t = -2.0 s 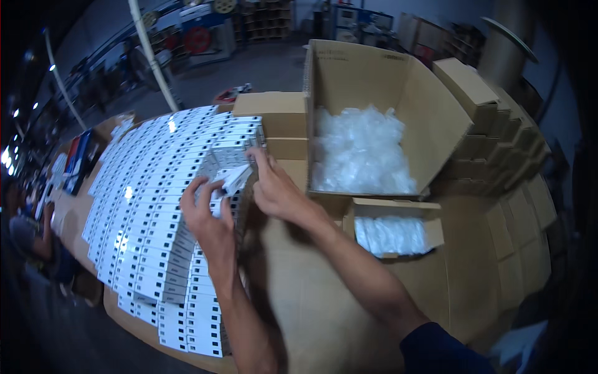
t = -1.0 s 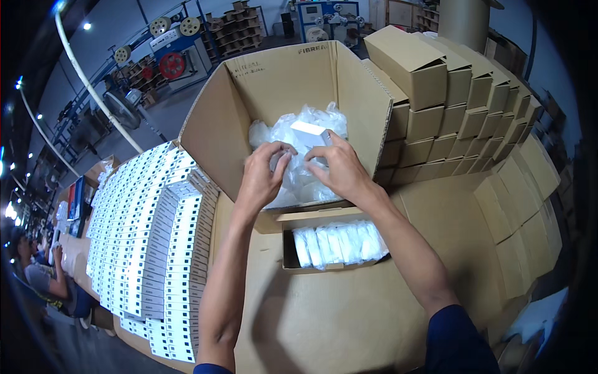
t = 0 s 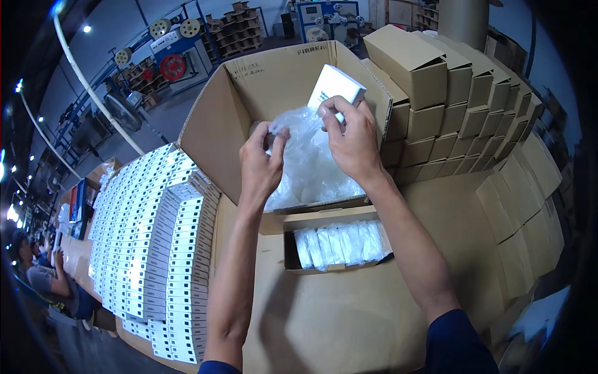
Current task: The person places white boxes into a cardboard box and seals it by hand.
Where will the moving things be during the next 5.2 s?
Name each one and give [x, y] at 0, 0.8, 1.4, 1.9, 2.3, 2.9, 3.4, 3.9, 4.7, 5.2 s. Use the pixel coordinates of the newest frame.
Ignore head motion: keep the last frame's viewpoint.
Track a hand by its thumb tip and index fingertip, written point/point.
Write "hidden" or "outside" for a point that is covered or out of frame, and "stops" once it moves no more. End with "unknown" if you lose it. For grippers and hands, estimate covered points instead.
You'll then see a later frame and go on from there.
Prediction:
small white box with logo: [336, 92] [355, 314] [339, 331] [346, 328] [360, 323] [366, 341] [321, 352] [320, 325] [313, 329] [311, 341]
clear plastic bag: [301, 136] [322, 336] [304, 348] [322, 345] [317, 336] [324, 349] [329, 348] [320, 343] [314, 338] [310, 341]
left hand: [286, 133]/[281, 134] [297, 334]/[295, 332] [275, 347]/[276, 338] [318, 341]/[313, 341] [300, 343]/[282, 320] [330, 356]/[321, 338] [332, 353]/[321, 332] [327, 349]/[316, 328] [283, 330]/[299, 313] [276, 331]/[284, 304]
right hand: [318, 114]/[321, 110] [340, 327]/[337, 320] [327, 346]/[328, 343] [333, 347]/[339, 341] [343, 339]/[348, 334] [380, 342]/[402, 323] [351, 346]/[334, 352] [340, 328]/[345, 313] [340, 327]/[341, 319] [335, 340]/[337, 324]

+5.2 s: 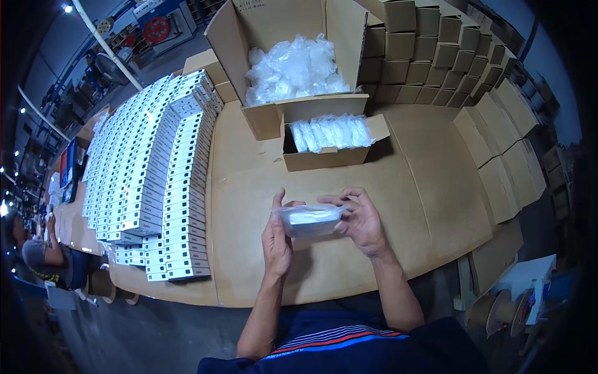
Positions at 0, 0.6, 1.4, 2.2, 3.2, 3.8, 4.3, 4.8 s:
small white box with logo: [312, 221] [318, 225] [315, 225] [318, 153] [292, 138] stops
clear plastic bag: [311, 221] [318, 225] [313, 224] [318, 153] [292, 137] stops
small white box with logo: hidden hidden hidden hidden hidden hidden [191, 99] [186, 111]
left hand: [276, 215]/[282, 193] [298, 216]/[310, 214] [304, 226]/[296, 205] [291, 178]/[285, 151] [280, 181]/[283, 153] [240, 141]/[233, 121] [185, 108]/[182, 95] [182, 115]/[182, 107]
right hand: [336, 219]/[336, 203] [327, 224]/[324, 218] [325, 235]/[320, 219] [331, 165]/[334, 152] [296, 166]/[293, 141] [276, 139]/[268, 111] [208, 98]/[198, 75] [208, 98]/[197, 78]

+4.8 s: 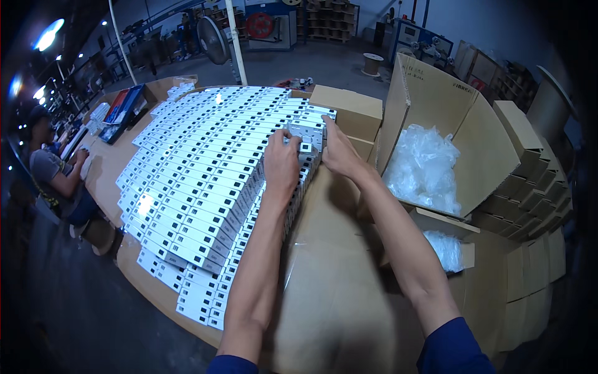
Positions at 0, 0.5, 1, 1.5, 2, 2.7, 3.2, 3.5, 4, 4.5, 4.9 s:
small white box with logo: [300, 147] [350, 187] [475, 164] [462, 149] [464, 226] [419, 313] [428, 311] [430, 311] [427, 320] [442, 325] [414, 321]
clear plastic bag: hidden hidden [420, 157] [436, 143] [434, 231] [394, 324] [385, 307] [389, 302] [392, 317] [382, 329] [378, 330]
left hand: [294, 149]/[298, 140] [342, 216]/[344, 202] [412, 158]/[396, 159] [431, 130]/[422, 132] [415, 213]/[412, 214] [400, 300]/[392, 300] [373, 289]/[364, 272] [381, 318]/[381, 300] [391, 330]/[388, 308] [385, 336]/[383, 317] [383, 334]/[382, 307]
right hand: [330, 147]/[326, 117] [368, 192]/[357, 172] [460, 177]/[463, 163] [450, 155]/[448, 158] [451, 241]/[443, 233] [401, 330]/[407, 323] [402, 327]/[405, 324] [411, 323]/[410, 320] [417, 333]/[416, 324] [444, 332]/[450, 335] [427, 332]/[423, 317]

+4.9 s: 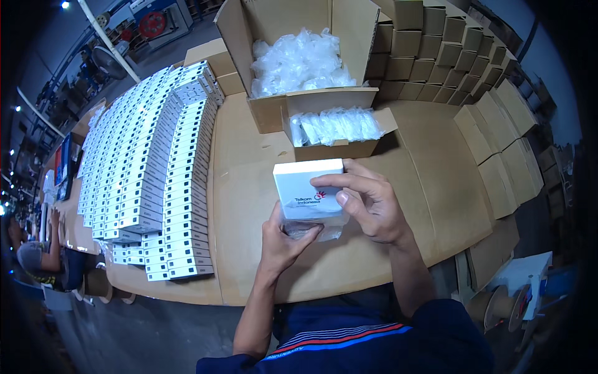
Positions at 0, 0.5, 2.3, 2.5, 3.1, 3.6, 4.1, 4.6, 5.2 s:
small white box with logo: [310, 190] [304, 205] [316, 215] [317, 220] [324, 224] [322, 203] [311, 123] [309, 123] [308, 137]
clear plastic bag: [313, 224] [310, 221] [314, 211] [317, 214] [319, 222] [320, 204] [311, 122] [309, 121] [308, 136]
left hand: [321, 227]/[304, 199] [286, 215]/[295, 203] [293, 206]/[303, 207] [290, 208]/[304, 208] [312, 233]/[313, 211] [316, 211]/[309, 190] [320, 164]/[290, 120] [319, 159]/[293, 123] [319, 162]/[294, 125]
right hand: [340, 199]/[318, 181] [332, 215]/[320, 183] [336, 225]/[333, 214] [325, 232]/[318, 217] [330, 230]/[324, 213] [337, 212]/[332, 197] [314, 132]/[318, 117] [306, 134]/[308, 123] [297, 171]/[308, 133]

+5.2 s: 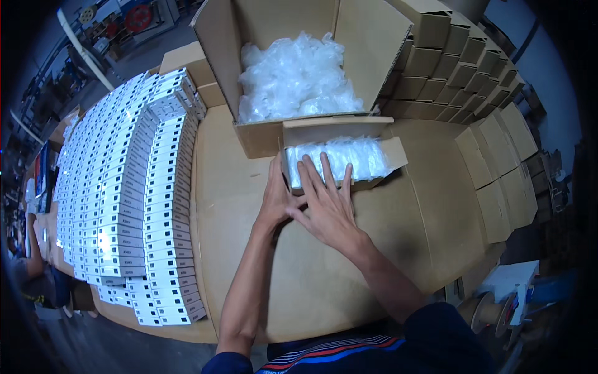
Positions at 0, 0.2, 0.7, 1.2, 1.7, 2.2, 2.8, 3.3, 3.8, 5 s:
small white box with logo: [292, 168] [292, 168] [307, 176] hidden hidden hidden hidden hidden hidden hidden
clear plastic bag: [292, 167] [292, 167] [308, 175] hidden hidden hidden hidden hidden hidden hidden
small white box with logo: [305, 165] [305, 165] [316, 174] [319, 209] hidden hidden hidden hidden hidden hidden
clear plastic bag: [305, 164] [305, 164] [316, 173] [319, 208] hidden hidden hidden hidden hidden hidden
small cardboard box with lid: [337, 161] [341, 160] [345, 173] [345, 213] [344, 214] [350, 221] stops
left hand: [316, 193]/[288, 149] [323, 196]/[286, 147] [325, 202]/[276, 152] [331, 232]/[283, 181] [333, 226]/[291, 184] [323, 232]/[302, 215] [317, 246]/[327, 223] [332, 245]/[336, 236] [341, 251]/[339, 245] [335, 241]/[329, 238]
right hand: [293, 208]/[307, 164] [373, 200]/[388, 179] [360, 201]/[366, 167] [356, 235]/[381, 199] [348, 224]/[377, 193] [352, 248]/[365, 234] [358, 246]/[368, 239] [389, 234]/[392, 227] [370, 243]/[371, 235] [352, 241]/[356, 238]

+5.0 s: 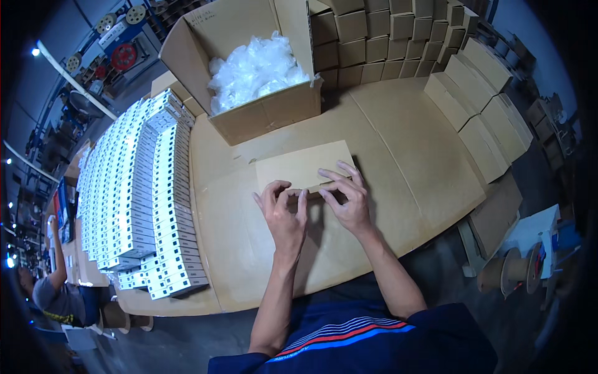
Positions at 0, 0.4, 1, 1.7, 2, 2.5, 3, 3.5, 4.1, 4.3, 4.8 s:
small cardboard box with lid: [306, 170] [306, 171] [301, 172] [304, 179] [391, 174] [539, 113] [524, 109] [523, 110] [527, 114] [523, 100] [523, 100]
left hand: [304, 195]/[299, 193] [306, 195]/[297, 196] [308, 193]/[303, 187] [281, 207]/[259, 180] [357, 187]/[351, 140] [515, 84]/[527, 75] [499, 80]/[512, 76] [499, 81]/[510, 75] [506, 98]/[512, 76] [460, 27]/[449, 2] outside
right hand: [322, 193]/[325, 190] [324, 195]/[328, 191] [324, 193]/[331, 173] [336, 203]/[354, 151] [409, 210]/[441, 173] [537, 136]/[553, 132] [529, 128]/[540, 121] [528, 130]/[540, 122] [535, 144]/[546, 129] [507, 83]/[519, 67] [322, 3]/outside

